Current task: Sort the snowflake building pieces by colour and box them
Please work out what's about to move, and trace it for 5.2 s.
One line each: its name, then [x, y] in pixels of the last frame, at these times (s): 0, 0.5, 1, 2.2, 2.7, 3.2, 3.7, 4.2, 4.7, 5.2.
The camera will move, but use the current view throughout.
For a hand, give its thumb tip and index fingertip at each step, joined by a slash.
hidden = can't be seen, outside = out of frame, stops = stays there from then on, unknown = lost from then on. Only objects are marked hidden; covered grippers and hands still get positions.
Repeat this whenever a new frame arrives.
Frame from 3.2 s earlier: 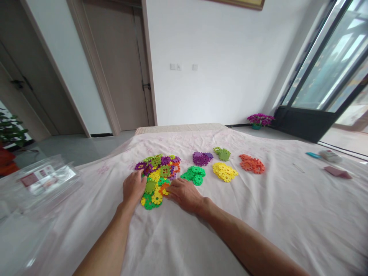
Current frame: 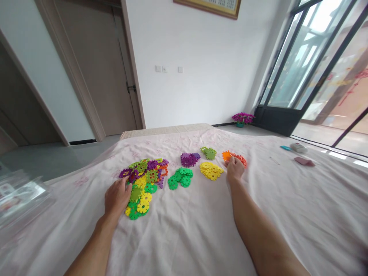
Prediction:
orange square piece: hidden [231, 160] [237, 158] [233, 151] stops
pile of orange pieces: [237, 159] [237, 159] [237, 159] [233, 153] stops
pile of purple pieces: [190, 159] [190, 159] [190, 159] [190, 159] [190, 159] [190, 159] [184, 158] [179, 153] stops
pile of green pieces: [181, 178] [181, 178] [181, 178] [181, 178] [181, 178] [181, 178] [181, 178] [181, 178] [177, 178] [181, 170]
green round snowflake piece: hidden hidden hidden hidden hidden hidden hidden [173, 186] [172, 182] [173, 175]

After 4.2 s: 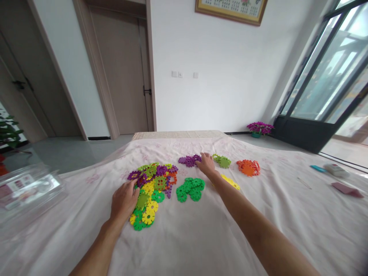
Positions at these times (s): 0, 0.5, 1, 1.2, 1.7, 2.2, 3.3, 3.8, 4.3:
pile of green pieces: [190, 189] [187, 189] [191, 181] [194, 181] [200, 182] stops
green round snowflake piece: [182, 197] [180, 193] [182, 184] [182, 187] [182, 187] [182, 186] hidden hidden hidden
olive square window piece: [160, 183] [160, 183] [160, 183] [160, 183] [160, 183] [160, 183] [172, 171] [223, 155] hidden
right hand: [196, 161]/[200, 154] [178, 200]/[179, 186] [187, 184]/[185, 177] [195, 186]/[193, 175] [215, 176]/[214, 172] [180, 188]/[179, 183] [171, 178]/[169, 177] [226, 157]/[226, 161] unknown

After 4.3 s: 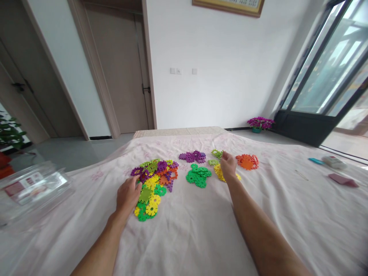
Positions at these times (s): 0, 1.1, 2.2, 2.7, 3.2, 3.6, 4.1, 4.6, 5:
purple snowflake piece: hidden [161, 165] [161, 165] [175, 163] [187, 157] hidden hidden hidden hidden
olive square piece: [152, 166] [152, 166] [152, 166] [180, 174] [184, 178] [183, 178] [203, 156] hidden hidden

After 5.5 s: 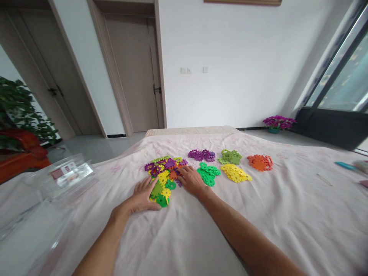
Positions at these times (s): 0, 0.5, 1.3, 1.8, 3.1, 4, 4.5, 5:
olive solid square piece: [156, 189] [172, 179] [173, 189] [171, 183] [171, 183] [175, 180] [223, 155] [229, 155]
pile of mixed colour pieces: [164, 176] [168, 170] [166, 173] stops
green round snowflake piece: hidden [180, 183] [182, 183] [183, 181] [207, 173] hidden hidden hidden
left hand: [159, 208]/[156, 178] [168, 183]/[167, 173] [173, 197]/[169, 181] [173, 192]/[169, 180] [151, 176]/[150, 171] [156, 178]/[156, 173] stops
right hand: [178, 177]/[177, 171] [184, 172]/[180, 168] [185, 187]/[184, 186] [187, 184]/[187, 185] [206, 172]/[205, 169] [179, 180]/[176, 180] [226, 157]/[224, 161] [226, 160]/[223, 157]

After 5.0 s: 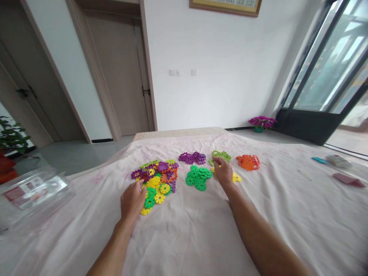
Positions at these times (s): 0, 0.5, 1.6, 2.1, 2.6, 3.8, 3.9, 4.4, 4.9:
yellow round snowflake piece: [164, 189] [164, 189] [221, 165] hidden hidden hidden hidden hidden hidden
green round snowflake piece: hidden hidden [167, 191] [167, 191] [166, 191] [197, 172] hidden hidden hidden
right hand: [216, 162]/[212, 159] [169, 194]/[163, 186] [226, 162]/[222, 160] [217, 162]/[213, 161] [166, 200]/[163, 193] [193, 170]/[191, 169] [186, 176]/[185, 174] [167, 200]/[166, 197] [167, 200]/[167, 198]

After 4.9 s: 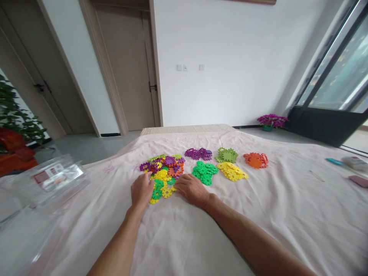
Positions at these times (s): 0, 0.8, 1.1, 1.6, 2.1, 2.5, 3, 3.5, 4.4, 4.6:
yellow round snowflake piece: [173, 189] [229, 164] hidden hidden hidden hidden hidden hidden hidden hidden
green round snowflake piece: [177, 189] [177, 189] [177, 189] [177, 189] [190, 173] hidden hidden hidden hidden hidden
green round snowflake piece: [171, 181] [171, 181] [171, 181] [171, 181] [171, 181] [171, 181] [171, 181] [173, 185] [199, 166] hidden
right hand: [175, 191]/[174, 190] [233, 159]/[230, 158] [212, 161]/[209, 161] [176, 194]/[177, 189] [192, 169]/[194, 176] [203, 164]/[201, 165] [175, 190]/[171, 183] [174, 193]/[173, 186] [197, 165]/[197, 170] [205, 163]/[203, 165]

